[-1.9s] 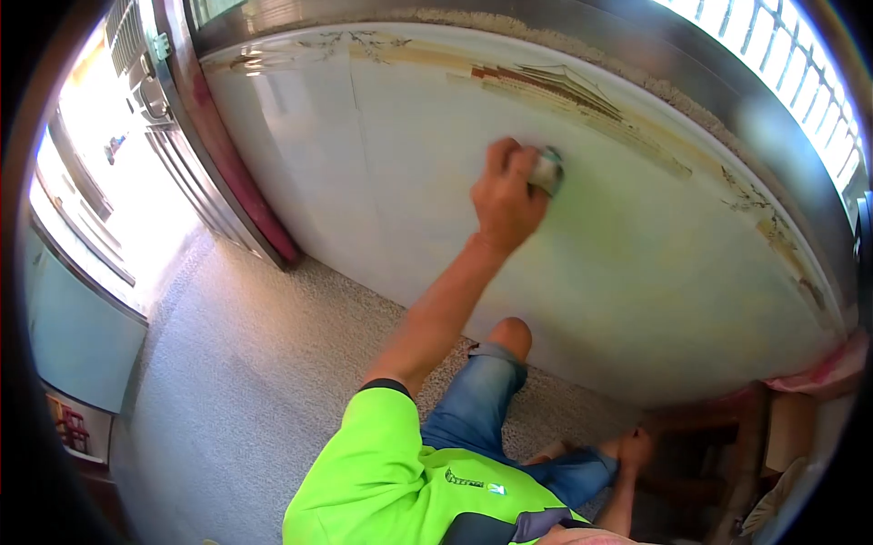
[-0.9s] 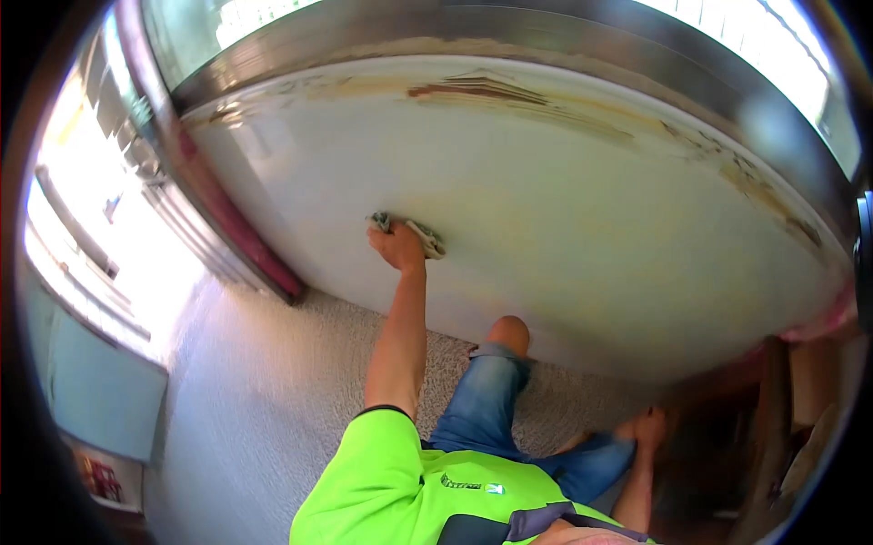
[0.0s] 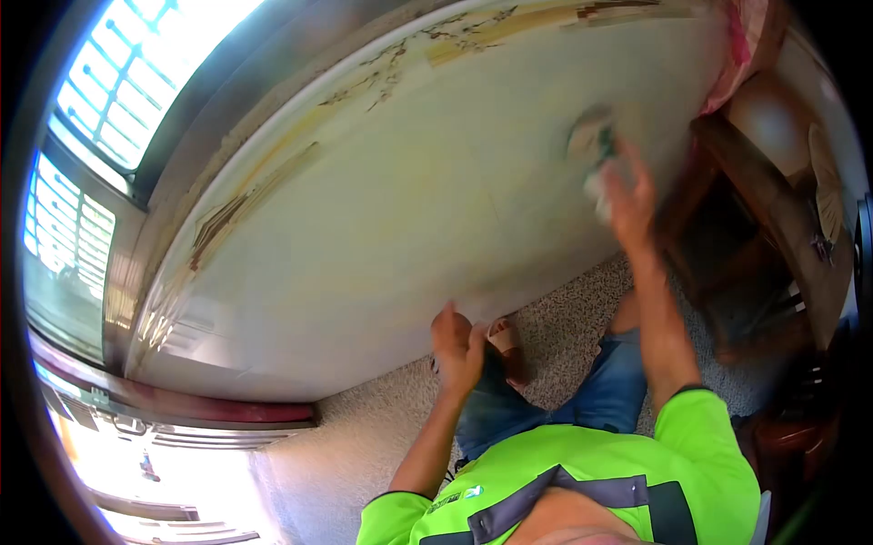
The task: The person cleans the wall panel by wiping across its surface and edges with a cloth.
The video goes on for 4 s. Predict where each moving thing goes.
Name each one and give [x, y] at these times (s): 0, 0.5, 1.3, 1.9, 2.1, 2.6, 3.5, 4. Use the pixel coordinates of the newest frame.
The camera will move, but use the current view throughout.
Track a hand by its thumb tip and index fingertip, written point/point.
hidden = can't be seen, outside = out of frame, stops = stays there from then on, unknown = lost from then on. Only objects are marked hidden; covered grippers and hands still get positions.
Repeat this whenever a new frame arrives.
green and white patterned cloth: [595, 153] [530, 145] [590, 217] [620, 115] [623, 192] [490, 98] [321, 286] [302, 347]
left hand: [481, 326]/[452, 301] [482, 354]/[456, 324] [480, 356]/[459, 327] [459, 367]/[438, 344] [430, 452]/[420, 454] [467, 511]/[467, 516] [511, 519]/[506, 516] [529, 523]/[521, 519]
right hand: [598, 170]/[608, 146] [533, 175]/[525, 153] [575, 217]/[594, 198] [589, 154]/[608, 118] [596, 200]/[612, 179] [500, 158]/[484, 118] [349, 295]/[329, 290] [311, 343]/[312, 343]

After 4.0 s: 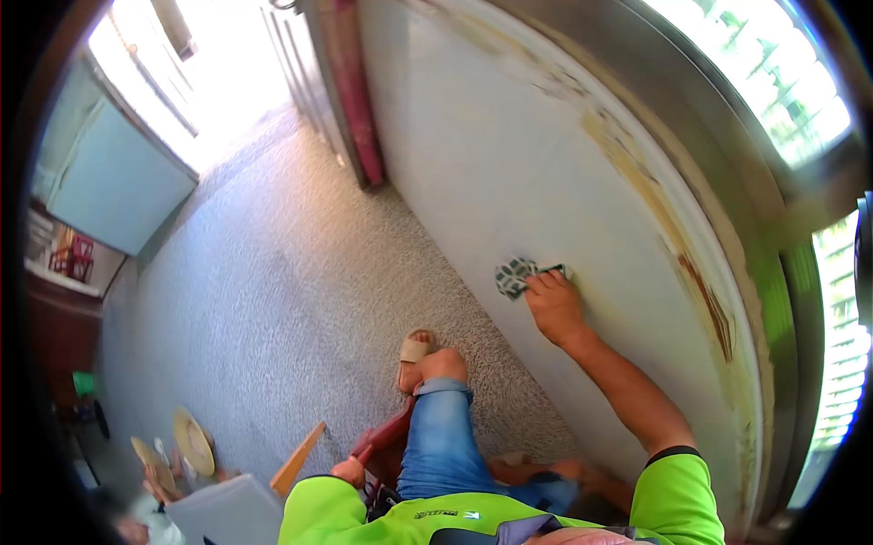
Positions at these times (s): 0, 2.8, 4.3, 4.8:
dark red stool: [385, 444] hidden [106, 292] [106, 292]
right hand: [534, 294]/[531, 291] [140, 317]/[149, 323] [117, 375]/[121, 380] [101, 336]/[105, 337]

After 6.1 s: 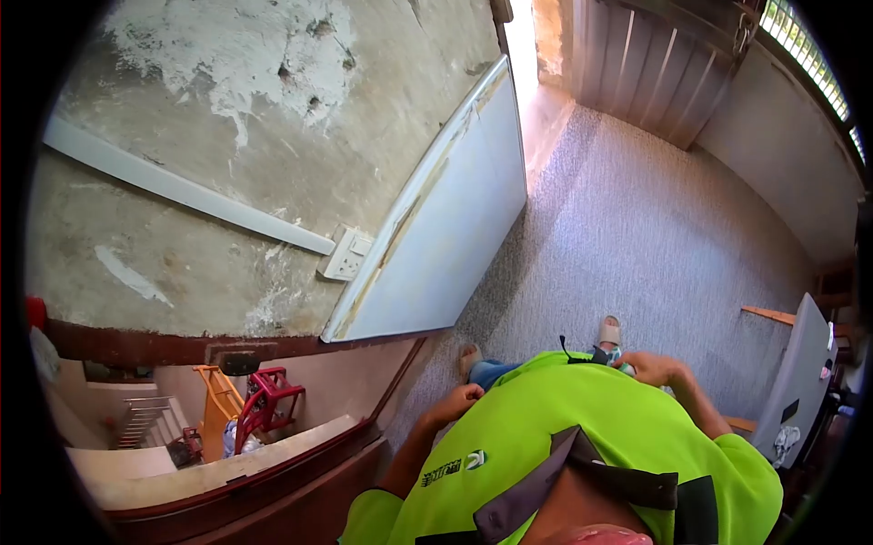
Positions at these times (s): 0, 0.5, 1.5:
green and white patterned cloth: [623, 365] [621, 369] [579, 329]
right hand: [617, 387]/[610, 368] [612, 388]/[608, 372] [575, 321]/[572, 323]

